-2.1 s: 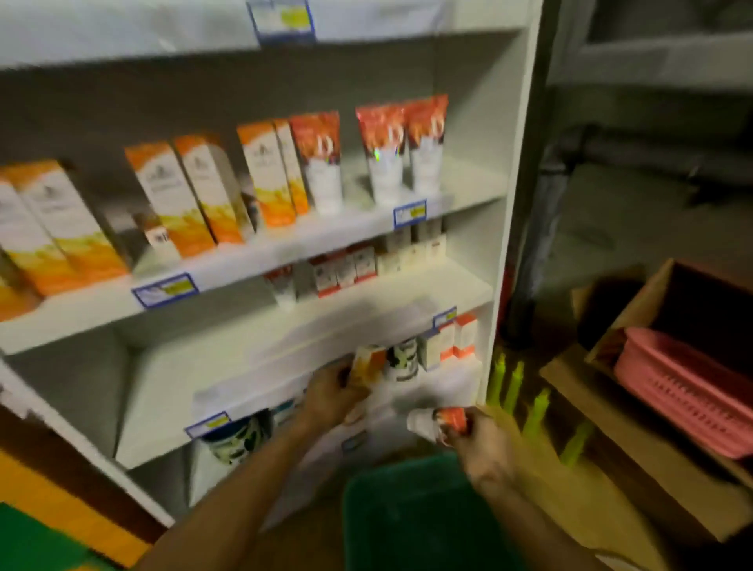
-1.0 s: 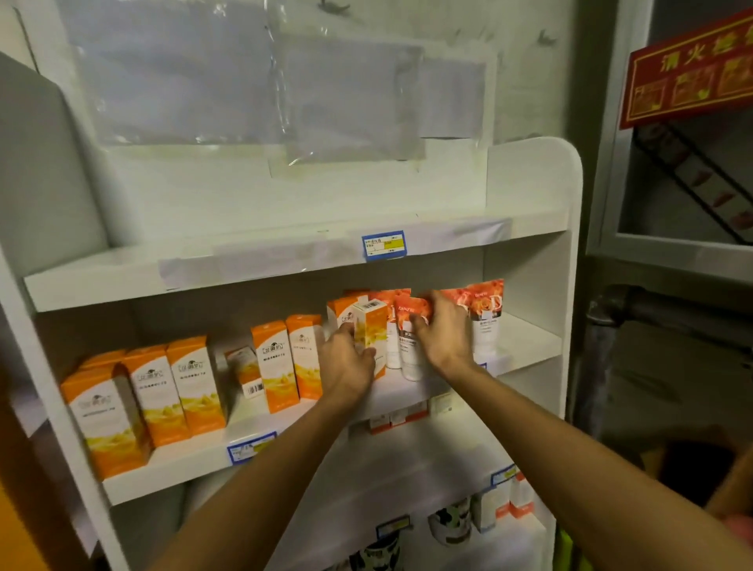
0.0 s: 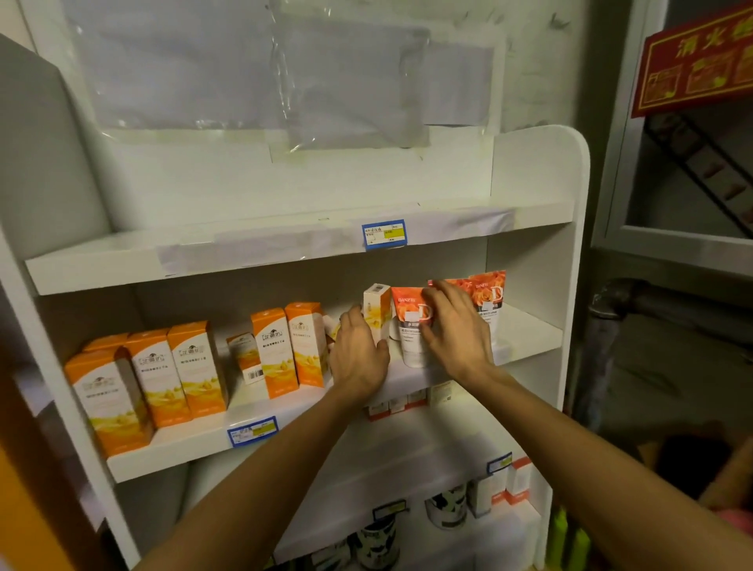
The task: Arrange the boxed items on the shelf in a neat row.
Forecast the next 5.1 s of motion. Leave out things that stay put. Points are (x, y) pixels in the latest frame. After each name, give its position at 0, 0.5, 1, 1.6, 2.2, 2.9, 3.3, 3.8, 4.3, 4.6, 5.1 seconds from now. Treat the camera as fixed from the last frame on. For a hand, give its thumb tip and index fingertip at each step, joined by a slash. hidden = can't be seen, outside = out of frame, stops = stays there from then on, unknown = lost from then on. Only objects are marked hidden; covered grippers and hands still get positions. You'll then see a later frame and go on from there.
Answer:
orange and white carton: (275, 351) (275, 351) (275, 351) (275, 351) (275, 351) (275, 351) (275, 351) (275, 351) (260, 359) (224, 374) (160, 385)
left hand: (384, 336)/(363, 309) (386, 339)/(353, 301) (346, 354)/(335, 298) (151, 372)/(136, 310) (123, 388)/(107, 331) (124, 393)/(103, 345) (125, 395)/(104, 344) (123, 398)/(100, 349) (129, 396)/(103, 348) (138, 401)/(108, 346) (136, 399)/(111, 341)
right hand: (420, 324)/(427, 289) (425, 335)/(430, 292) (385, 349)/(389, 303) (251, 384)/(258, 353) (196, 375)/(228, 350) (173, 396)/(220, 350) (177, 406)/(220, 353) (239, 343)/(243, 305) (247, 345)/(236, 315) (212, 357)/(207, 324) (146, 369)/(140, 335)

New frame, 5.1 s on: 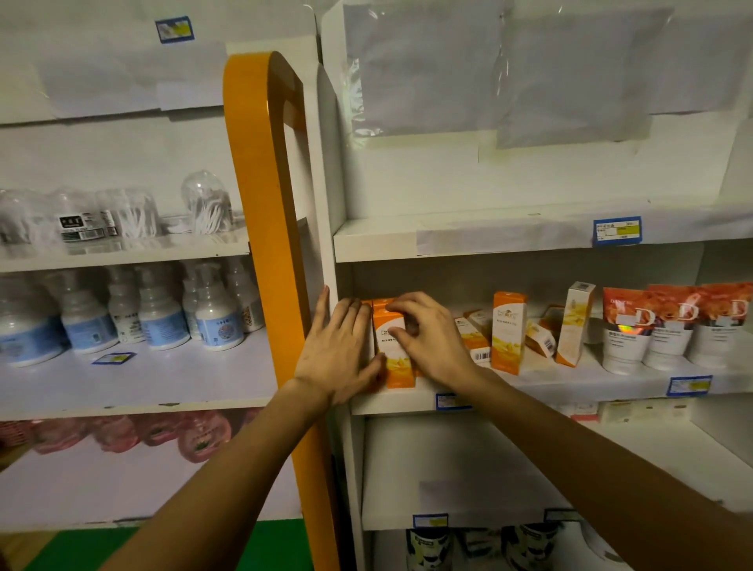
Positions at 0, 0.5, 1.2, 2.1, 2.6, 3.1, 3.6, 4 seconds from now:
left hand: (392, 350)/(368, 303) (388, 346)/(368, 302) (410, 324)/(389, 276) (408, 320)/(390, 305) (410, 321)/(394, 301) (411, 324)/(394, 302) (412, 335)/(391, 308) (413, 332)/(391, 308)
right hand: (393, 328)/(388, 301) (398, 332)/(405, 296) (417, 334)/(423, 313) (424, 337)/(425, 317) (405, 367)/(421, 316) (429, 354)/(427, 321) (417, 350)/(420, 325) (419, 349)/(419, 328)

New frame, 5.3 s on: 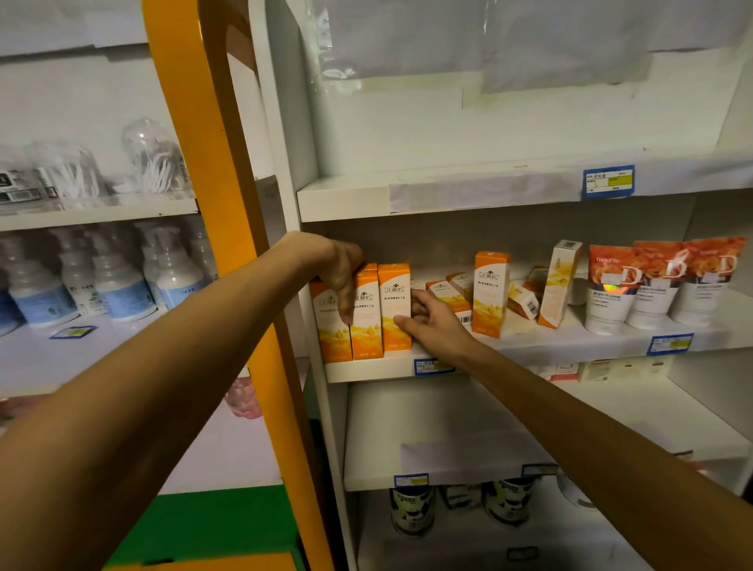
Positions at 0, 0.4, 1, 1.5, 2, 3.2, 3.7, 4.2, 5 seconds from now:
orange and white carton: (489, 294) (489, 294) (489, 289) (462, 294) (412, 314) (396, 313) stops
right hand: (398, 318)/(400, 292) (397, 315)/(402, 291) (485, 284)/(517, 255) (464, 289)/(475, 267) (416, 305)/(423, 281) (409, 333)/(417, 300) (425, 316)/(446, 297) (439, 309)/(466, 299) (432, 319)/(452, 291)

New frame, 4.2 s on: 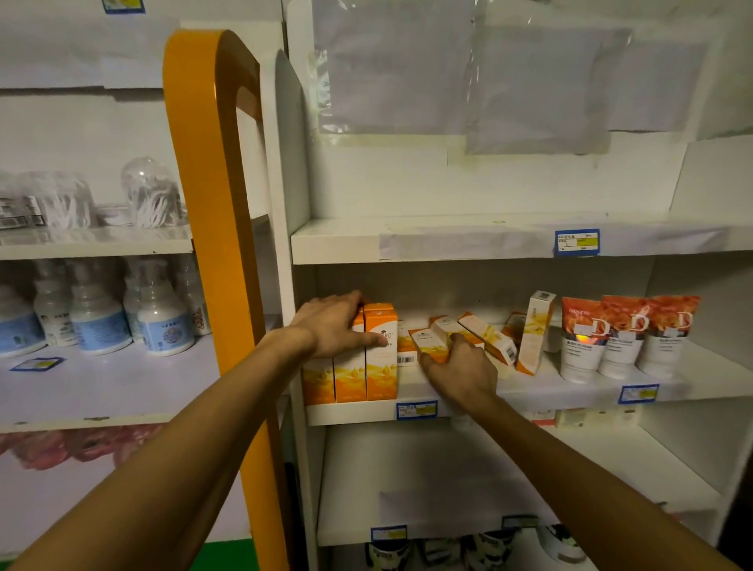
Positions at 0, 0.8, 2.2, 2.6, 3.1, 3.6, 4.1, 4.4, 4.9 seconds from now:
orange and white carton: (431, 347) (424, 338) (409, 345) stops
orange and white carton: (406, 350) (406, 350) hidden hidden hidden (455, 357) (463, 358) (460, 360) (466, 356)
left hand: (385, 337)/(367, 308) (386, 338)/(368, 308) (388, 336)/(369, 309) (389, 336)/(369, 308) (387, 335)/(369, 307) (392, 333)/(370, 285) (404, 330)/(394, 298) stops
right hand: (422, 353)/(448, 343) (415, 362)/(436, 335) (435, 372)/(428, 342) (439, 361)/(455, 336) (426, 363)/(415, 337) (442, 362)/(428, 338) (430, 364)/(430, 342) (430, 363)/(429, 348) (433, 361)/(445, 343)

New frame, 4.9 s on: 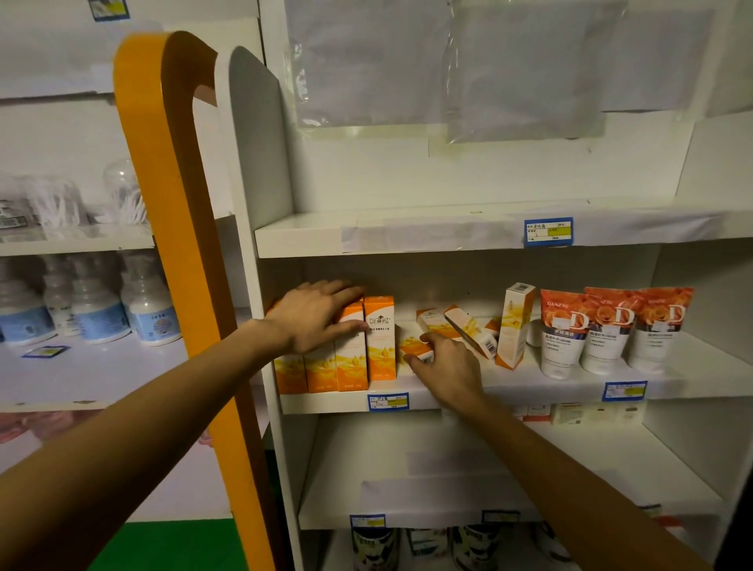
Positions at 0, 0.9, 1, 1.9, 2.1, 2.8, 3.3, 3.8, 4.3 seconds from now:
orange and white carton: (416, 348) (432, 342) (441, 332) (382, 343) (380, 343) (380, 346) (380, 345) (380, 345) (380, 353)
left hand: (366, 324)/(365, 286) (363, 323)/(360, 288) (363, 322)/(360, 288) (359, 326)/(360, 288) (357, 328)/(360, 288) (352, 327)/(347, 290) (352, 327)/(349, 291) (353, 331)/(347, 290) (336, 339)/(329, 270)
right hand: (406, 353)/(421, 335) (446, 345)/(455, 337) (442, 347)/(447, 337) (381, 364)/(391, 332) (371, 364)/(386, 333) (370, 348)/(383, 324) (372, 345)/(384, 321) (370, 346)/(383, 323) (370, 330)/(404, 297)

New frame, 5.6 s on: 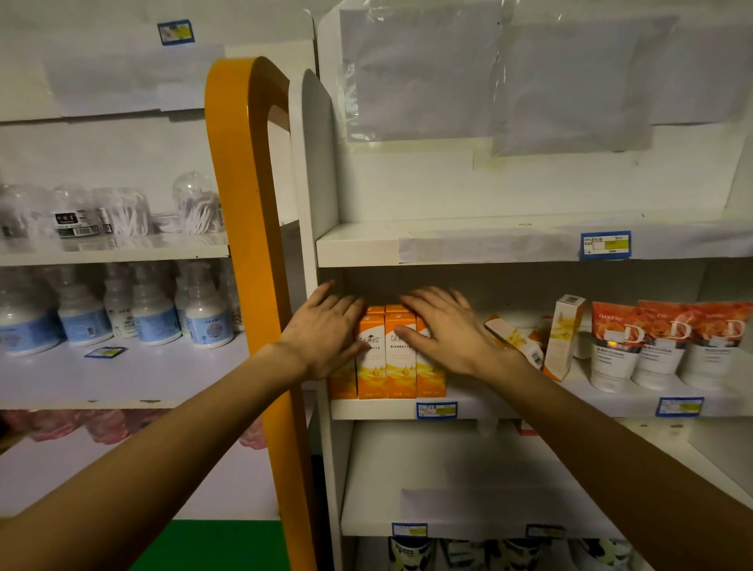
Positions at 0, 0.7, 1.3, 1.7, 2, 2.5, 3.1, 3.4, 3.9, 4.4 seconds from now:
orange and white carton: (515, 341) (500, 331) (518, 341) (512, 337) (512, 339) (514, 341) (520, 352) (528, 340) (514, 337) (512, 342)
left hand: (373, 340)/(366, 295) (467, 346)/(463, 296) (513, 380)/(498, 344) (512, 352)/(494, 338) (504, 354)/(491, 346) (504, 357)/(482, 341) (512, 359)/(482, 335) (504, 369)/(475, 337) (504, 374)/(465, 329) (507, 374)/(477, 338)
right hand: (399, 326)/(402, 294) (503, 343)/(497, 315) (538, 362)/(536, 340) (522, 346)/(537, 337) (523, 348)/(535, 335) (523, 342)/(538, 344) (542, 351)/(550, 354) (546, 356)/(560, 352) (528, 366)/(536, 348) (523, 375)/(530, 354)

